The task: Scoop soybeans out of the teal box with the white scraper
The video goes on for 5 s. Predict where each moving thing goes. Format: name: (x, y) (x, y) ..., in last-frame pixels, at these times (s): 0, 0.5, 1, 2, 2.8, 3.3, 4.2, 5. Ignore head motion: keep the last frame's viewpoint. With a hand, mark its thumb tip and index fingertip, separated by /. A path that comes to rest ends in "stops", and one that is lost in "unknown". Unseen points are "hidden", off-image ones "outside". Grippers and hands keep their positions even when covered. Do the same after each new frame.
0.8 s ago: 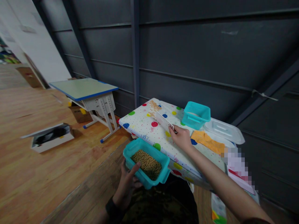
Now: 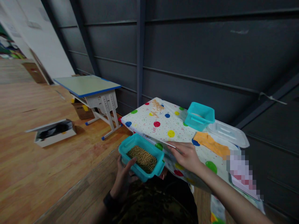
teal box with soybeans: (141, 157) (142, 157) (142, 158) (143, 158) (143, 158) (143, 158) (146, 160) (146, 161)
white slotted scraper: (158, 141) (166, 119) (163, 122) (161, 121) (159, 115) (158, 112) (163, 121) (158, 119)
right hand: (170, 146)/(163, 144) (172, 123)/(169, 121) (172, 128)/(166, 125) (169, 127)/(165, 126) (167, 120)/(164, 119) (165, 116)/(163, 116) (171, 127)/(167, 125) (165, 124)/(162, 123)

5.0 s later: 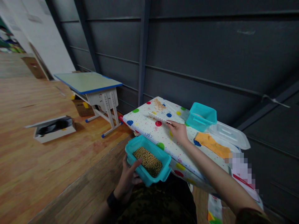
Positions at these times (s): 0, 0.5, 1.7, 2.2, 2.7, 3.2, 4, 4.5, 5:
teal box with soybeans: (148, 160) (146, 158) (142, 156) (139, 154) (138, 153) (138, 154) (141, 155) (135, 151) (132, 147)
white slotted scraper: (160, 119) (157, 122) (167, 127) (164, 130) (159, 131) (159, 108) (155, 114) (158, 116) (150, 114)
left hand: (143, 156)/(130, 152) (141, 155)/(129, 151) (138, 152)/(125, 150) (135, 152)/(123, 148) (133, 151)/(121, 148) (132, 152)/(119, 149) (135, 152)/(121, 150) (130, 150)/(118, 145) (128, 145)/(119, 142)
right hand: (167, 124)/(164, 122) (166, 126)/(160, 124) (175, 136)/(172, 135) (173, 135)/(171, 136) (168, 133)/(165, 133) (165, 112)/(163, 112) (161, 117)/(159, 117) (164, 120)/(162, 119) (157, 118)/(154, 118)

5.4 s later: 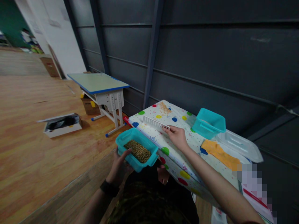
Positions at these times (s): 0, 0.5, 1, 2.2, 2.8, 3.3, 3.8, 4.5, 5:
teal box with soybeans: (137, 149) (139, 151) hidden (144, 154) stops
white slotted scraper: (155, 124) (168, 119) (165, 122) (165, 125) (165, 127) (167, 124) (158, 121) (158, 122) (156, 124)
right hand: (163, 128)/(161, 130) (174, 123)/(172, 125) (172, 125)/(171, 128) (173, 128)/(171, 129) (173, 131)/(172, 132) (172, 129)/(176, 138) (164, 125)/(166, 132) (165, 125)/(167, 133) (164, 128)/(163, 133)

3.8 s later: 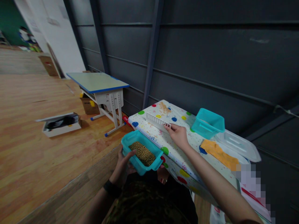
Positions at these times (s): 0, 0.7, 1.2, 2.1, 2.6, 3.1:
white slotted scraper: (158, 121) (158, 122) (156, 123) (165, 131) (167, 118) (154, 113)
right hand: (164, 124)/(165, 131) (165, 125)/(167, 133) (164, 127)/(163, 132) (173, 137)/(174, 146) (170, 125)/(168, 130) (157, 119)/(155, 123)

